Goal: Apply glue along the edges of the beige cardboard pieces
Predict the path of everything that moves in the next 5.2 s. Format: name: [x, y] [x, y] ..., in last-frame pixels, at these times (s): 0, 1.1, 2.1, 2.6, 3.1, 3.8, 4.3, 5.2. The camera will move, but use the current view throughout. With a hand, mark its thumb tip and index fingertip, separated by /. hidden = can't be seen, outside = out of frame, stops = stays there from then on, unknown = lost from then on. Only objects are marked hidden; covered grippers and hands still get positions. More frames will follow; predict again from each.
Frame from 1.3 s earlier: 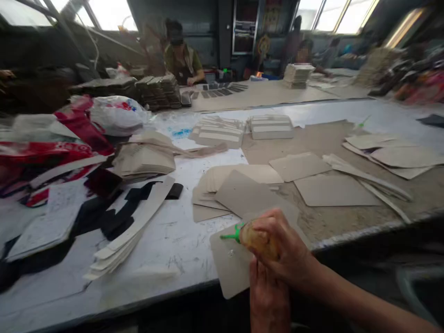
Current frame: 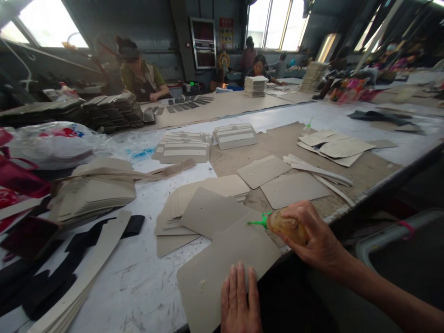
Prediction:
glue bottle with green nozzle: [287, 227] [240, 251] [282, 231] [258, 246] hidden hidden [326, 205] [304, 229]
beige cardboard piece: [228, 268] [220, 281] [228, 273] [218, 276] [232, 195] [241, 147] [243, 153] [241, 156]
beige cardboard piece: [214, 214] [214, 214] [214, 214] [214, 214] [214, 214] hidden hidden [230, 230]
right hand: [282, 230]/[281, 219] [238, 251]/[242, 236] [275, 234]/[277, 223] [256, 240]/[256, 230] unknown

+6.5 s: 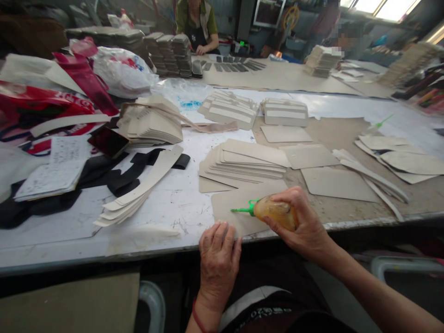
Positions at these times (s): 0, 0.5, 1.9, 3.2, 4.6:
glue bottle with green nozzle: [275, 212] [273, 217] [335, 206] [255, 212] [324, 203]
beige cardboard piece: [246, 208] [246, 207] [249, 211] [241, 224] [248, 224]
left hand: [235, 238]/[236, 229] [236, 238]/[236, 228] [264, 236]/[271, 220] [265, 244]/[269, 231] [250, 252]/[268, 236]
right hand: [267, 215]/[274, 204] [268, 220]/[272, 209] [325, 208]/[335, 198] [252, 215]/[253, 203] [315, 205]/[323, 194]

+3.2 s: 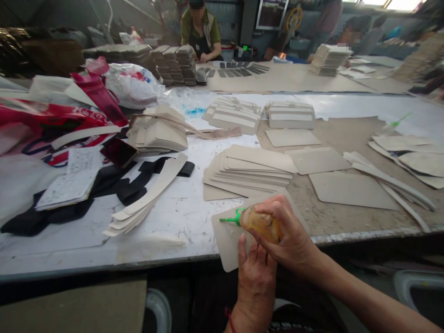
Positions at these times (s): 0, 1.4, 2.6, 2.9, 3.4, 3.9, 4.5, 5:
glue bottle with green nozzle: [259, 224] [334, 214] [279, 225] [303, 221] [336, 217] [348, 215] [352, 206] [340, 204]
beige cardboard piece: [246, 233] [255, 233] [244, 236] [248, 233] [254, 234] [253, 234] [258, 212] [258, 211]
left hand: [271, 256]/[276, 242] [256, 264]/[274, 247] [260, 264]/[273, 248] [258, 263]/[273, 247] [261, 261]/[273, 245] [274, 250]/[282, 234] [266, 216]/[253, 213] [264, 209]/[249, 202]
right hand: [256, 226]/[257, 215] [325, 216]/[332, 204] [275, 228]/[275, 217] [301, 225]/[300, 214] [330, 220]/[334, 206] [352, 205]/[339, 201] [365, 202]/[342, 198] [349, 208]/[325, 195]

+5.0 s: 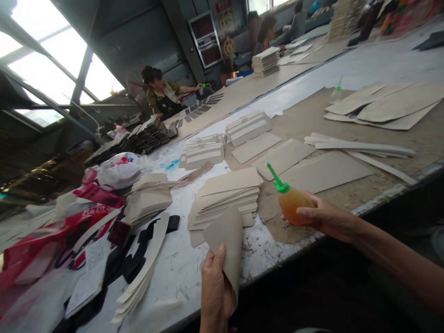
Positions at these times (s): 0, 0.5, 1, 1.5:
beige cardboard piece: [226, 246] [227, 251] [229, 254] [228, 258]
left hand: [225, 244]/[221, 238] [229, 252]/[226, 249] [232, 255]/[232, 243] [230, 255]/[234, 247]
right hand: [294, 211]/[286, 199] [289, 214]/[288, 194] [243, 240]/[239, 235] [237, 238]/[238, 247]

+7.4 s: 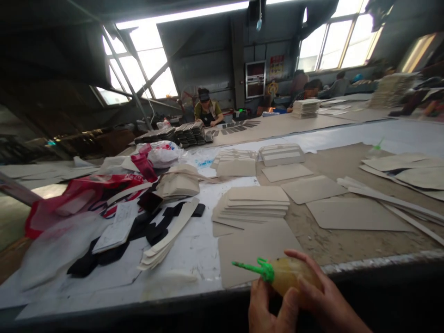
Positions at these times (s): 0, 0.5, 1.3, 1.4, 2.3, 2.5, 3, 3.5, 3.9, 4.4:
glue bottle with green nozzle: [293, 278] [282, 246] [264, 240] [260, 242] [256, 245] [261, 244] [253, 247] [252, 247] [259, 245] [251, 247]
beige cardboard piece: [257, 250] [253, 250] [253, 255] [252, 255] stops
left hand: [290, 290]/[276, 271] [254, 290]/[251, 270] [260, 291]/[253, 271] stops
right hand: [301, 272]/[288, 253] [275, 250]/[279, 230] [260, 247]/[259, 229] [257, 248]/[255, 231] [253, 250]/[250, 241] [258, 248]/[255, 240] [252, 251]/[245, 243] [252, 251]/[245, 243] [259, 248]/[252, 241] [251, 250]/[245, 244]

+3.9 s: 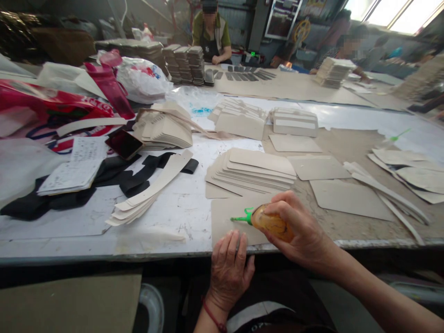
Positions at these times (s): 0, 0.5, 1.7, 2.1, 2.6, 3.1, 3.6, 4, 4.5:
glue bottle with green nozzle: [271, 222] [262, 223] [329, 218] [355, 234] [349, 234] [350, 239] [340, 233] [349, 241] [341, 239]
beige cardboard piece: [245, 221] [244, 222] [249, 227] [253, 227] [249, 230] stops
left hand: [248, 255]/[246, 238] [248, 255]/[246, 239] [240, 263]/[244, 249] [282, 255]/[284, 237] [268, 251]/[278, 240] stops
right hand: [268, 224]/[265, 217] [258, 225]/[256, 219] [317, 220]/[330, 207] [340, 233]/[351, 222] [337, 233]/[345, 224] [341, 239]/[345, 231] [330, 235]/[336, 227] [343, 244]/[344, 236] [333, 241]/[336, 234]

